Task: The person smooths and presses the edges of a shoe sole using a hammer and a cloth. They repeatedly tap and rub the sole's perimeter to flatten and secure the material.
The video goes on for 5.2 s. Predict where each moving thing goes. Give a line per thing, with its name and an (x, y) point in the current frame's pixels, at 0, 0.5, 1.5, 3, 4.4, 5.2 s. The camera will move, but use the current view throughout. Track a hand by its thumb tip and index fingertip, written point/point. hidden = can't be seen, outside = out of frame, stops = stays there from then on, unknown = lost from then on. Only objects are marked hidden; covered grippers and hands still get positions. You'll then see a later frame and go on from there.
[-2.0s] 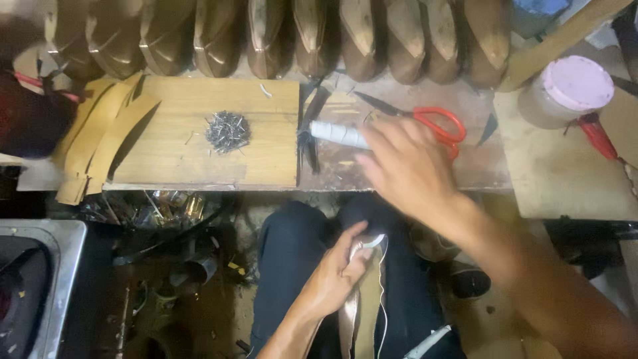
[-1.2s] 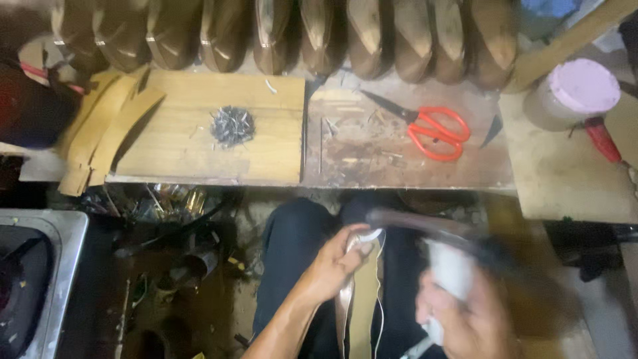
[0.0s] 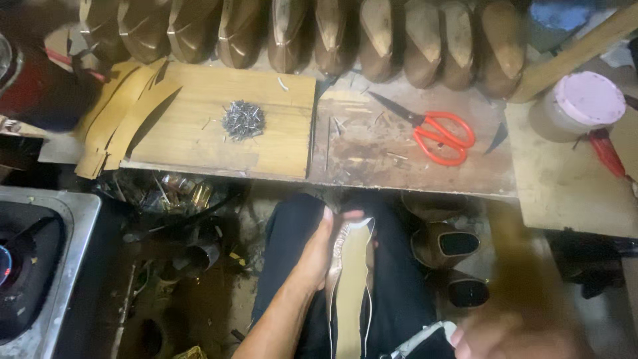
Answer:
hammer with white wrapped handle: (411, 303) outside (393, 292) (395, 178) stops
brown shoe on a last with tan sole: (351, 291) (359, 309) (353, 315) (361, 296) (362, 313) (357, 312)
left hand: (326, 209)/(363, 215) (333, 228)/(370, 231) (324, 230)/(365, 232) (346, 226)/(368, 225) (365, 252)/(359, 241) (352, 246)/(356, 241)
right hand: (492, 353)/(465, 294) (426, 349)/(419, 305) (390, 320)/(392, 297) (378, 251)/(387, 226) (388, 253)/(388, 241) (388, 253)/(388, 243)

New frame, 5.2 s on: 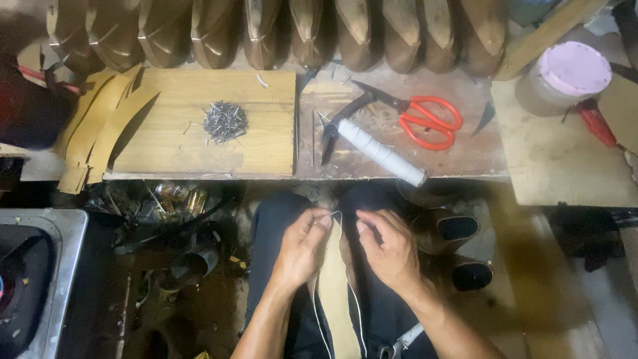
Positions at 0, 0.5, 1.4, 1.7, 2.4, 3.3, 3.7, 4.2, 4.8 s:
metal pincers with white wrapped handles: (404, 343) (404, 343) (404, 343) (404, 343) (404, 343) (404, 343) (404, 343) (404, 343) outside
left hand: (325, 221)/(330, 217) (322, 225)/(328, 218) (319, 226)/(325, 218) (320, 226)/(324, 220) (317, 223)/(324, 219) (314, 222)/(323, 218) (316, 223)/(323, 219) (305, 220)/(321, 217) (311, 219)/(327, 217)
right hand: (361, 225)/(361, 215) (361, 227)/(361, 216) (358, 227)/(358, 216) (358, 227)/(358, 216) (358, 227)/(358, 215) (359, 227)/(359, 216) (359, 227)/(359, 216) (379, 264)/(377, 252) outside

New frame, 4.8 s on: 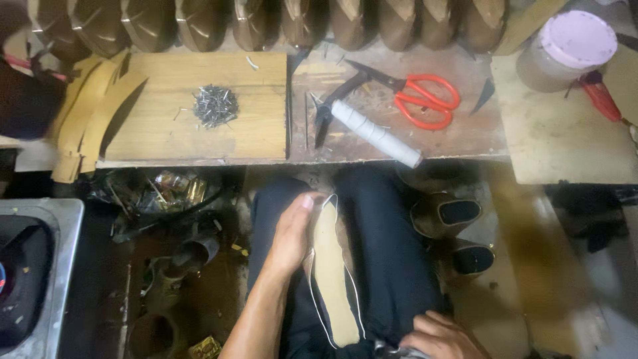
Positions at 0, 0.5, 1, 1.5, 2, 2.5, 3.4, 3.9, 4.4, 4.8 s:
brown shoe on a last with tan sole: (331, 271) (346, 291) (380, 301) (393, 314) (359, 297) (308, 262) (320, 301) (325, 311) (309, 300) (308, 321)
metal pincers with white wrapped handles: (403, 350) (477, 326) (433, 336) (462, 331) (406, 304) (345, 280) (359, 350) outside (331, 338) outside
left hand: (308, 202)/(325, 200) (350, 269)/(343, 222) (384, 315)/(377, 261) (402, 328)/(389, 275) (372, 306)/(350, 257) (280, 266)/(283, 210) (311, 308)/(316, 257) (331, 328)/(320, 273) (288, 295)/(304, 249) (297, 324)/(304, 270)
right hand: (410, 358)/(406, 346) (505, 322)/(451, 286) outside/(409, 338) (474, 346)/(444, 313) (413, 312)/(399, 281) (360, 277)/(339, 229) (368, 340)/(368, 330) (410, 342)/(357, 296) (340, 305)/(328, 271) (353, 353)/(340, 343)

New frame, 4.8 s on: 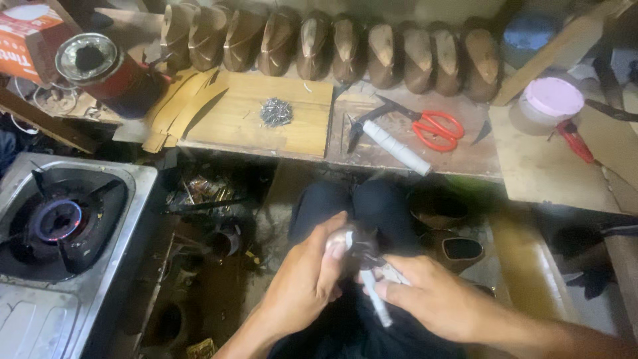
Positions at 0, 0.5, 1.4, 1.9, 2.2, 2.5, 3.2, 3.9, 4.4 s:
brown shoe on a last with tan sole: (347, 249) (351, 255) (339, 236) (344, 248) (342, 252) (346, 246) (350, 254) (337, 262) (335, 255)
metal pincers with white wrapped handles: (378, 278) (392, 263) (371, 245) (375, 270) (375, 269) (360, 271) (362, 287) (367, 269) (348, 265)
left hand: (341, 244)/(345, 217) (355, 260)/(348, 226) (332, 236)/(342, 204) (334, 253)/(338, 225) (340, 260)/(342, 219) (327, 243)/(329, 218) (328, 260)/(332, 234) (319, 262)/(329, 238) (320, 260)/(327, 241)
right hand: (377, 288)/(364, 288) (408, 283)/(367, 242) (376, 248)/(360, 213) (369, 279)/(361, 264) (385, 284)/(364, 237) (360, 274)/(352, 239) (357, 300)/(344, 267) (348, 282)/(352, 247) (340, 260)/(338, 232)

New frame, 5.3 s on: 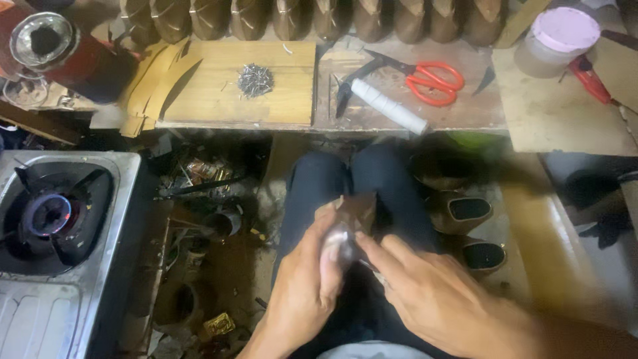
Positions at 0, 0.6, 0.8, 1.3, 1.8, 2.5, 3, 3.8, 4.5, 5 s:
brown shoe on a last with tan sole: (348, 224) (344, 227) (349, 227) (349, 231) (344, 233) (345, 238) (346, 238) (347, 240) (344, 235) (342, 235)
metal pincers with white wrapped handles: (371, 267) (364, 270) (367, 278) (365, 280) (354, 285) (358, 310) (360, 306) (365, 317) (352, 305) (337, 293)
left hand: (336, 251)/(332, 213) (329, 245)/(328, 214) (337, 253)/(333, 224) (334, 261)/(330, 230) (331, 259)/(328, 230) (323, 273)/(324, 249) (325, 279)/(324, 255) (330, 290)/(329, 267) (318, 280)/(317, 259) (310, 273)/(312, 255)
right hand: (394, 291)/(364, 239) (360, 285)/(352, 254) (378, 298)/(363, 246) (364, 303)/(355, 274) (357, 300)/(349, 258) (361, 323)/(344, 321) (362, 318)/(368, 330) (366, 328)/(360, 336) (350, 307)/(353, 299) (334, 295)/(344, 292)

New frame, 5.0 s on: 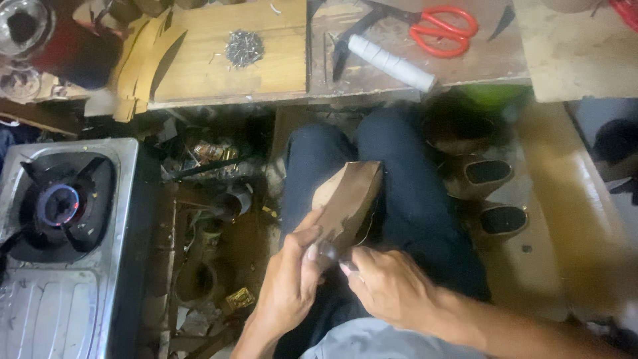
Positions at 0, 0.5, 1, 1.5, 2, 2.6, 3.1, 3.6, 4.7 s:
hammer with white wrapped handle: (375, 56) (375, 56) (377, 47) (527, 127) (461, 193) (490, 153) (559, 117) (420, 131) (435, 147)
brown shoe on a last with tan sole: (347, 207) (339, 206) (361, 188) (363, 182) stops
metal pincers with white wrapped handles: (349, 266) (395, 278) (395, 278) (395, 278) (395, 278) hidden hidden hidden hidden
left hand: (315, 250)/(316, 230) (316, 162)/(310, 150) (369, 124)/(368, 122) (373, 124)/(375, 123) (374, 127)/(376, 126) (353, 104)/(379, 122) stops
right hand: (341, 271)/(352, 266) (392, 194)/(392, 172) (383, 61)/(382, 36) (486, 149)/(491, 138) (417, 209)/(415, 187) (444, 163)/(457, 130) (471, 146)/(467, 120) (414, 151)/(425, 139) (422, 155)/(441, 127)

